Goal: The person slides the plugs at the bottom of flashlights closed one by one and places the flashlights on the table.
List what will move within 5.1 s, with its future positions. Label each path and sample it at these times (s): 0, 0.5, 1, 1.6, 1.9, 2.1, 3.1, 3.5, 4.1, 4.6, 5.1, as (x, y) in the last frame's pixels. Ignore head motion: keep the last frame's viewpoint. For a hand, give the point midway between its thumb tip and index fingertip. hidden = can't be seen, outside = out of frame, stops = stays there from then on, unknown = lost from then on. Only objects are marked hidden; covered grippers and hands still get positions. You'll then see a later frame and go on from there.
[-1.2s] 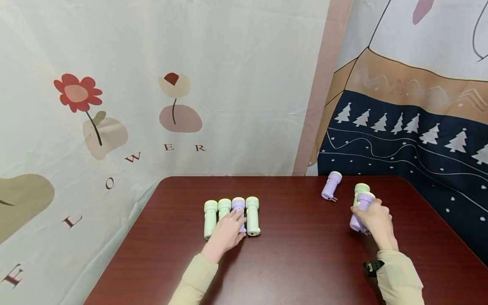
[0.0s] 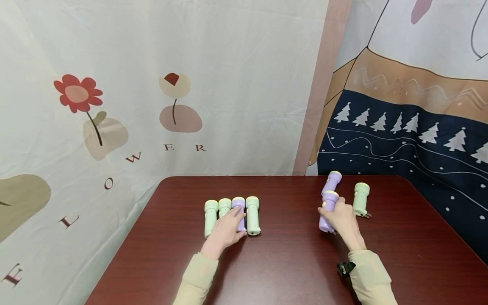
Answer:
purple flashlight: (328, 212) (318, 212) (310, 212) (304, 212) (303, 211) (301, 211) stops
left hand: (239, 225) (244, 221) (264, 223) (283, 226) (286, 227) (288, 227) (289, 224) (288, 223) (287, 224) (287, 226) (285, 228)
right hand: (324, 207) (313, 207) (305, 208) (300, 206) (299, 204) (297, 205) (294, 206) stops

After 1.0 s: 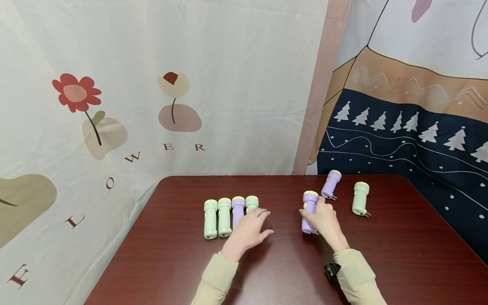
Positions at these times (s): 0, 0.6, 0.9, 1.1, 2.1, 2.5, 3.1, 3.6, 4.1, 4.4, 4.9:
purple flashlight: (310, 212) (304, 212) (302, 210) (301, 210) (299, 210) stops
left hand: (264, 222) (283, 225) (286, 226) (288, 226) (289, 224) (288, 223) (287, 224) (287, 225) (284, 227) stops
right hand: (305, 208) (300, 206) (298, 204) (297, 204) (294, 205) stops

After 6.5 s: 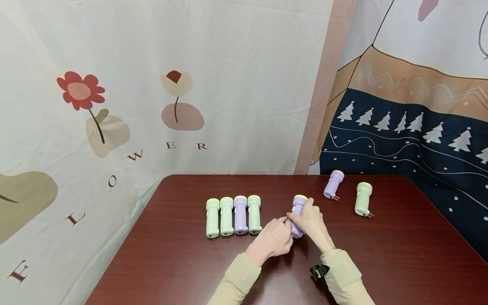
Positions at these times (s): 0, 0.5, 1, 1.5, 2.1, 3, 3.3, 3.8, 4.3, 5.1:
purple flashlight: (298, 216) (299, 216) (295, 215) (295, 214) (274, 213) (269, 213) stops
left hand: (284, 230) (284, 231) (282, 228) (260, 224) (254, 226) (254, 224) (254, 224) (256, 224) (264, 224) unknown
right hand: (293, 209) (292, 210) (290, 209) (288, 209) (268, 205) (261, 205) (261, 206) (263, 204) (274, 202) (310, 191)

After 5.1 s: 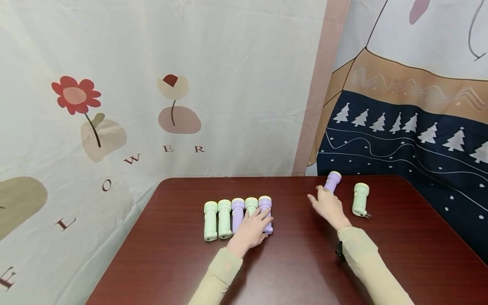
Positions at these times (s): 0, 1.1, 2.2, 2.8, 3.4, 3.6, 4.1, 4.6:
light green flashlight: (360, 200) (360, 200) (360, 200) (361, 202) (357, 204) (355, 204) (344, 202) (333, 203)
right hand: (307, 192) (354, 195) (352, 202) (355, 203) (354, 204) (352, 203) (341, 202) (328, 203)

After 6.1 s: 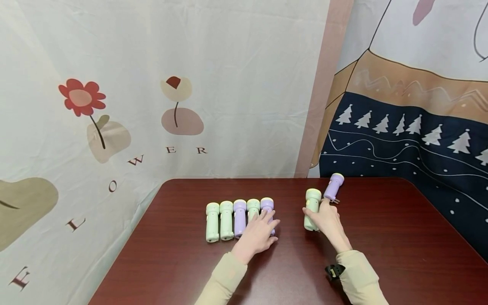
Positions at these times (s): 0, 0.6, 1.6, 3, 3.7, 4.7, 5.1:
light green flashlight: (312, 209) (306, 210) (298, 211) (296, 210) (296, 211) stops
left hand: (271, 229) (285, 226) (288, 226) (285, 225) (283, 226) stops
right hand: (307, 208) (302, 210) (293, 209) stops

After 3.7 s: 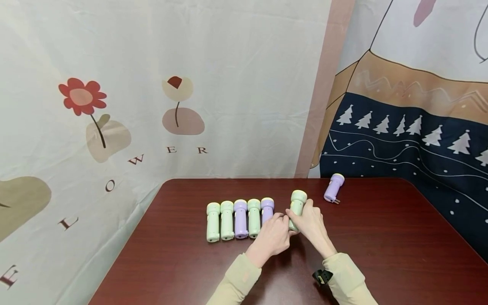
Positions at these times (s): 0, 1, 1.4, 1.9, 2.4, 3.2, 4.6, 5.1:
light green flashlight: (297, 211) (297, 213) (298, 214) (296, 215) (291, 216) (283, 216) stops
left hand: (284, 226) (284, 228) (284, 229) (279, 230) (268, 229) (266, 225) (270, 225) (279, 227)
right hand: (290, 210) (291, 212) (291, 212) (291, 213) (285, 213) (277, 212) (277, 215) (291, 208)

